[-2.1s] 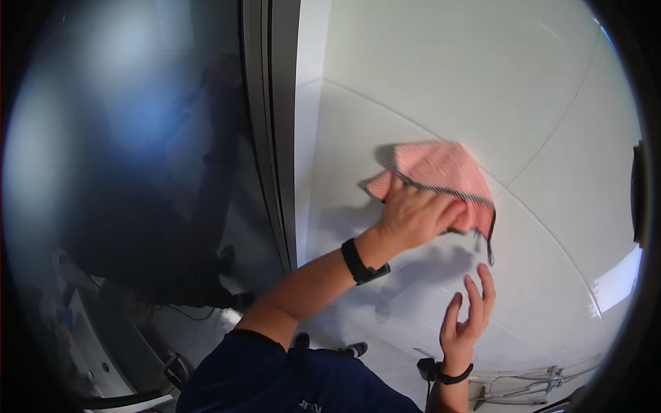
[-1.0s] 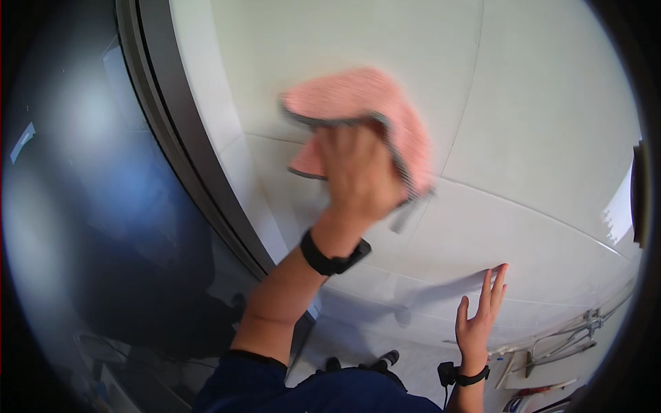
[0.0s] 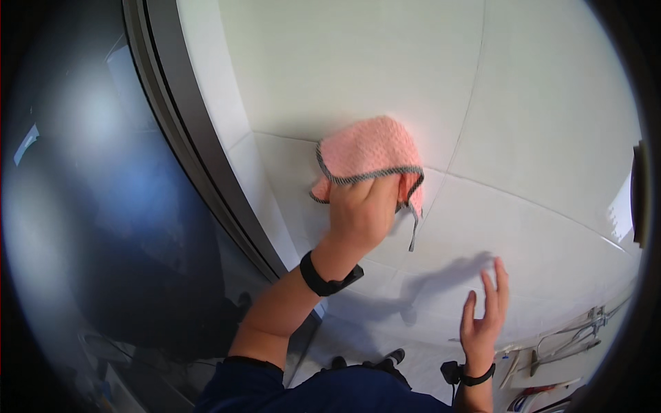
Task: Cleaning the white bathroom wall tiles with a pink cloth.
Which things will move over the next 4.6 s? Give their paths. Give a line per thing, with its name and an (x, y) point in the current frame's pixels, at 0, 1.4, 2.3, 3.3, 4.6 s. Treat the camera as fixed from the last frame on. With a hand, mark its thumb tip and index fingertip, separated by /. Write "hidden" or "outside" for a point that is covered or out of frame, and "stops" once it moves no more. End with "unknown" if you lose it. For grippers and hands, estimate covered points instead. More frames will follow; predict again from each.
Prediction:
pink cloth with checkered trim: (370, 155) (355, 121) (395, 114) (347, 97) outside
left hand: (391, 178)/(396, 161) (372, 149)/(369, 113) (393, 154)/(404, 113) (358, 108)/(344, 78) unknown
right hand: (476, 299)/(485, 271) (394, 169)/(387, 123) (430, 160)/(418, 121) (437, 233)/(436, 185) (424, 392)/(421, 394)

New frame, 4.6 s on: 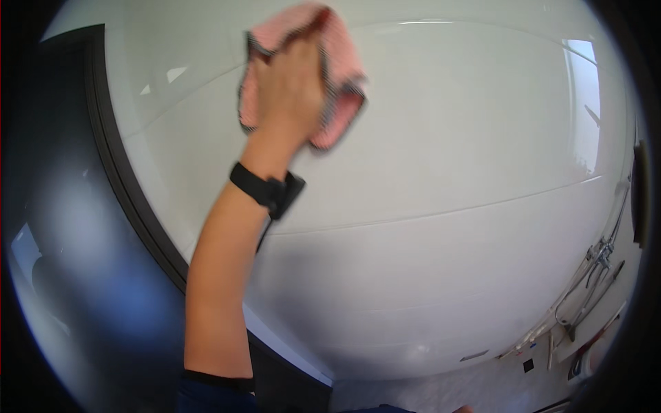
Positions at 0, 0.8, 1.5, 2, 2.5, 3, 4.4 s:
pink cloth with checkered trim: (302, 70) (409, 77) (421, 19) (549, 121) (559, 117) (546, 35) (554, 38)
left hand: (324, 76)/(320, 35) (437, 82)/(424, 55) (445, 12)/outside (560, 132)/(559, 106) (556, 156)/(560, 133) (405, 247)/(415, 236) (413, 248)/(424, 236)
right hand: outside outside outside (519, 303)/(521, 294) (533, 132)/(542, 112) (524, 26)/(527, 9) (538, 20)/(540, 11)

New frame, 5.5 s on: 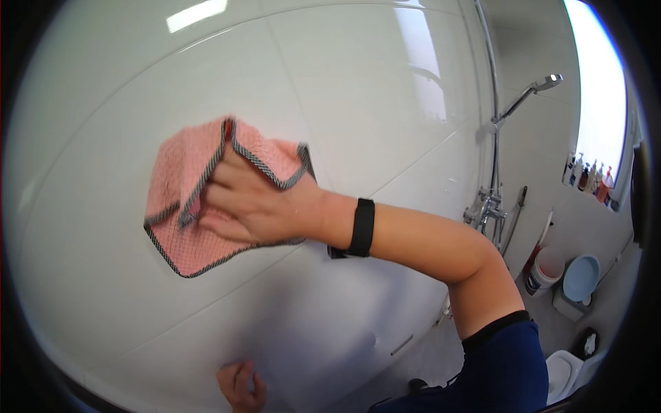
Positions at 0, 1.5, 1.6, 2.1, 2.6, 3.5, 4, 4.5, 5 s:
pink cloth with checkered trim: (212, 191) (369, 105) (373, 60) (435, 120) (450, 44) (441, 159) (427, 156) (420, 205) (458, 141)
left hand: (256, 377)/(251, 368) (271, 361)/(266, 362) (272, 360)/(267, 361) (265, 358)/(260, 361) (248, 357)/(249, 366) (292, 373)/(289, 377) (346, 391)/(340, 392) (351, 387)/(347, 389) (356, 379)/(351, 381)
right hand: (211, 216)/(208, 199) (353, 118)/(355, 94) (366, 67)/(367, 51) (415, 118)/(417, 107) (434, 33)/(438, 28) (412, 162)/(418, 146) (400, 172)/(411, 149) (382, 231)/(400, 197) (437, 146)/(452, 128)

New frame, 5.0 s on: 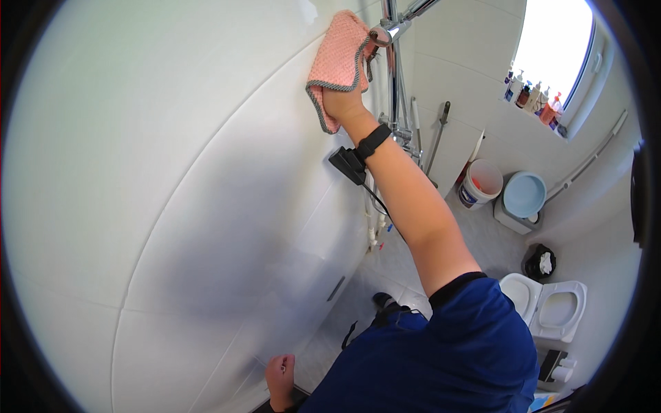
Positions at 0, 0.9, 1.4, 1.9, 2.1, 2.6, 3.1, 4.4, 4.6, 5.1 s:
pink cloth with checkered trim: (341, 62) (365, 92) (372, 44) (333, 138) (254, 223) (271, 167) (432, 241) (447, 79) (411, 28) (349, 8)
left hand: (292, 358)/(289, 360) (310, 363)/(308, 364) (312, 355)/(308, 356) (316, 366)/(313, 366) (310, 367)/(308, 367) (315, 360)/(312, 361) (338, 371)/(337, 373) (384, 303)/(378, 308) (374, 293)/(372, 299) (408, 269)/(406, 275)
right hand: (308, 74)/(330, 44) (349, 78)/(350, 68) (369, 34)/(370, 33) (314, 140)/(308, 123) (232, 241)/(229, 212) (250, 218)/(249, 169) (432, 230)/(426, 214) (445, 82)/(432, 77) (398, 34)/(401, 20) (360, 26)/(339, 2)

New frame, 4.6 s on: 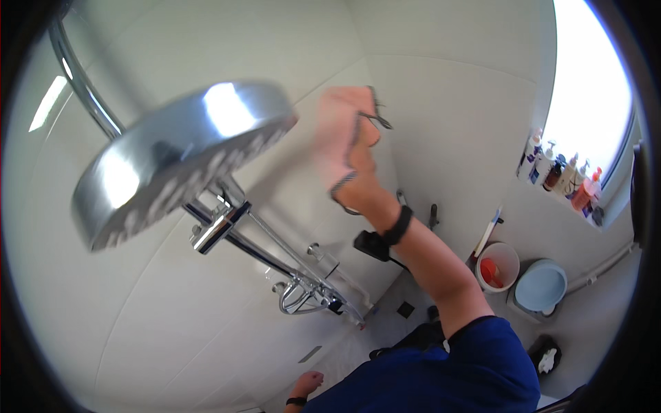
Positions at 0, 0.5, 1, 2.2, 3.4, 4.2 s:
pink cloth with checkered trim: (341, 134) (227, 151) (271, 13) (112, 117) (177, 47) (338, 116)
left hand: (323, 376)/(323, 379) (364, 364)/(364, 366) (373, 367)/(372, 371) (347, 363)/(351, 365) (349, 345)/(350, 348) (367, 374)/(366, 377)
right hand: (315, 154)/(329, 123) (232, 182)/(212, 150) (240, 24)/outside (94, 134)/(87, 125) (183, 66)/(164, 36) (311, 140)/(332, 102)

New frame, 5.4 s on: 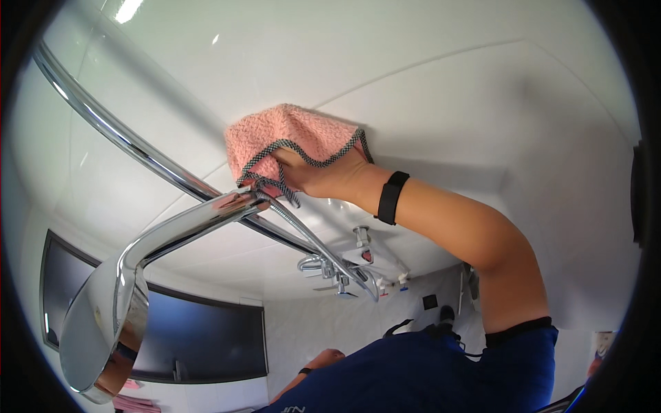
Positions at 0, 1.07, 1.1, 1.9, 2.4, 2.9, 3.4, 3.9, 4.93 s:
pink cloth with checkered trim: (289, 142) (326, 184) (339, 185) (495, 159) (405, 198) (394, 162) (400, 190) (500, 134) (478, 176)
right hand: (270, 171)/(276, 163) (319, 201)/(310, 194) (331, 204)/(324, 198) (473, 156)/(483, 146) (396, 215)/(393, 199) (383, 190)/(379, 184) (385, 217)/(383, 209) (484, 124)/(491, 120) (447, 174)/(460, 165)

